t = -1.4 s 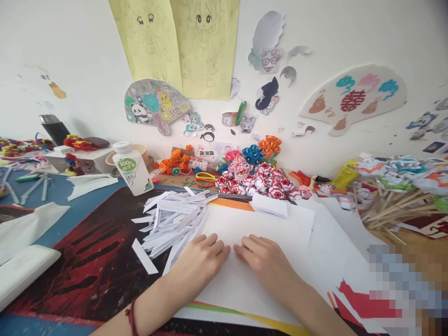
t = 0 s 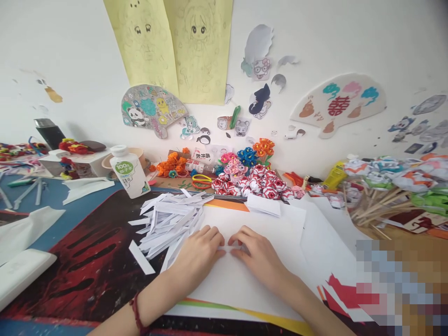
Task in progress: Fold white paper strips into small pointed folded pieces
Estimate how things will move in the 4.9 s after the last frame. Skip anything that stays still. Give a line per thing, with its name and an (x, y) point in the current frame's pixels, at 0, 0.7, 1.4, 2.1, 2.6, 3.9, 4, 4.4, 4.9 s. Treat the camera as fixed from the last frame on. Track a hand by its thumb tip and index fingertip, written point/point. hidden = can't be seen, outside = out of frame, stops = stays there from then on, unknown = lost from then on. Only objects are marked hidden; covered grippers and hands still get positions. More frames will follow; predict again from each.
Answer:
narrow folded white paper strip: (227, 248) (229, 250) (230, 253) (231, 259) (235, 256) (237, 249) (238, 250) (234, 246) (184, 207)
left hand: (222, 250)/(222, 248) (214, 250)/(212, 259) (216, 254)/(215, 260) (225, 262)/(219, 274) (225, 259)/(220, 272) (222, 249)/(220, 252) (225, 254)/(222, 254) (221, 248)/(217, 262) (188, 212)/(185, 217)
right hand: (237, 249)/(232, 248) (243, 247)/(245, 257) (239, 254)/(239, 258) (236, 258)/(239, 268) (248, 249)/(249, 259) (253, 241)/(253, 251) (251, 242)/(252, 252) (247, 246)/(242, 251) (273, 211)/(267, 204)

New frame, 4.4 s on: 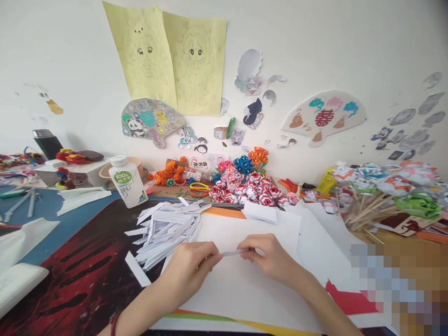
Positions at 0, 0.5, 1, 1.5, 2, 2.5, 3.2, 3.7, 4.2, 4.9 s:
narrow folded white paper strip: (230, 253) (182, 215) hidden hidden hidden hidden hidden hidden hidden hidden
white rectangular paper slip: hidden hidden (260, 212) (266, 203) (232, 224) (222, 262) (224, 271) (231, 287) (232, 288) (221, 262)
left hand: (218, 255)/(214, 270) (185, 220)/(182, 225) (192, 225)/(195, 221) (200, 246)/(205, 249) (202, 241)/(207, 238) (219, 250)/(204, 267) (223, 250)/(220, 270) (231, 261)/(239, 282) (233, 265)/(244, 277) (218, 242)/(215, 262)
right hand: (244, 252)/(239, 257) (268, 217)/(262, 211) (273, 216)/(267, 216) (278, 213)/(274, 213) (247, 230)/(247, 240) (229, 262)/(235, 267) (236, 265)/(232, 270) (236, 267)/(229, 277) (246, 261)/(230, 279) (235, 253)/(238, 264)

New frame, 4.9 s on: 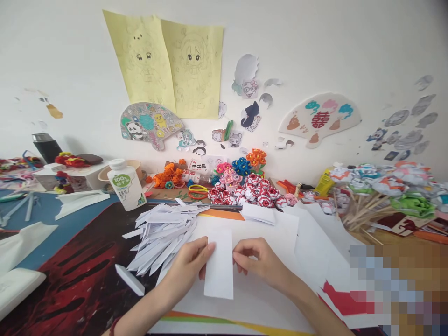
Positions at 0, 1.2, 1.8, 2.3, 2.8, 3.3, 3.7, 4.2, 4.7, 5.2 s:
white rectangular paper slip: (219, 264) (222, 279) (219, 256) (222, 259) (225, 256) (223, 261) (224, 265) (223, 268) (224, 254) (219, 274)
white rectangular paper slip: hidden (240, 251) (253, 214) (260, 212) stops
left hand: (216, 244)/(213, 264) (219, 248)/(208, 273) (214, 257)/(208, 268) (211, 264)/(212, 270) (214, 262)/(213, 271) (215, 257)/(214, 260) (215, 262)/(217, 261) (213, 262)/(215, 263) (214, 240)/(210, 249) (220, 247)/(206, 263)
right hand: (233, 255)/(236, 266) (247, 238)/(254, 247) (256, 219)/(260, 220) (224, 268)/(226, 248) (233, 266)/(237, 268) (231, 260)/(235, 264) (231, 265)/(231, 258) (230, 270)/(231, 267) (228, 254)/(230, 257) (224, 258)/(224, 261)

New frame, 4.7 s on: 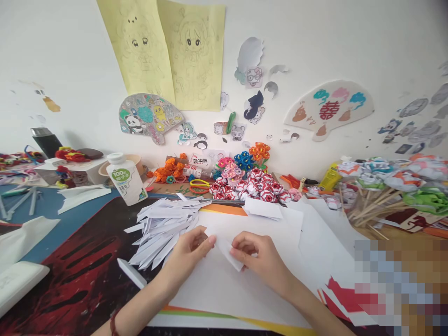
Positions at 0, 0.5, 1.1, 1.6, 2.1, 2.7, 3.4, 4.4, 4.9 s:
white rectangular paper slip: (226, 250) (221, 271) (225, 281) (223, 279) (217, 280) (216, 284) (215, 277) (220, 269) (224, 260)
left hand: (216, 236)/(212, 245) (222, 244)/(208, 260) (224, 250)/(210, 269) (228, 256)/(214, 275) (225, 253)/(224, 275) (225, 253)/(222, 278) (226, 250)/(224, 272) (231, 258)/(224, 274) (231, 258)/(223, 274)
right hand: (231, 251)/(233, 254) (226, 255)/(226, 257) (229, 253)/(234, 255) (232, 250)/(235, 256) (230, 258)/(233, 260) (230, 268)/(230, 271) (231, 254)/(230, 261) (231, 253)/(234, 266) (231, 252)/(234, 266)

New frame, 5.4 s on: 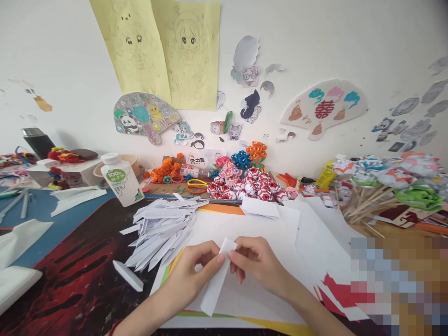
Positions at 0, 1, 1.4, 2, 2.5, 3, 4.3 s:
white rectangular paper slip: (218, 276) (219, 282) (222, 293) (225, 297) (224, 293) (223, 292) (236, 251)
left hand: (227, 253)/(226, 273) (224, 252)/(217, 270) (220, 251)/(217, 266) (223, 256)/(220, 274) (226, 253)/(220, 277) stops
right hand: (230, 252)/(230, 266) (229, 258)/(234, 272) (226, 268)/(235, 280) (225, 269)/(234, 280) (228, 256)/(234, 279) (227, 253)/(232, 273) (249, 224)/(249, 239)

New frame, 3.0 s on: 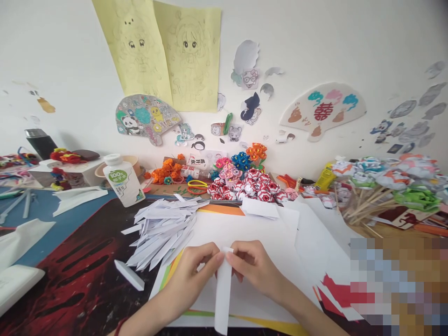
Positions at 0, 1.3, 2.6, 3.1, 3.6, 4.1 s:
white rectangular paper slip: (223, 290) (236, 251) (228, 257) (226, 244) (225, 254) (227, 265)
left hand: (225, 253)/(219, 277) (228, 256)/(219, 277) (227, 271)/(229, 246) (223, 259)/(228, 241) (220, 255)/(226, 233) (212, 243)/(210, 248)
right hand: (227, 253)/(232, 272) (249, 224)/(249, 239) (235, 238)/(240, 254) (229, 242)/(228, 239) (231, 238)/(228, 233) (222, 251)/(226, 258)

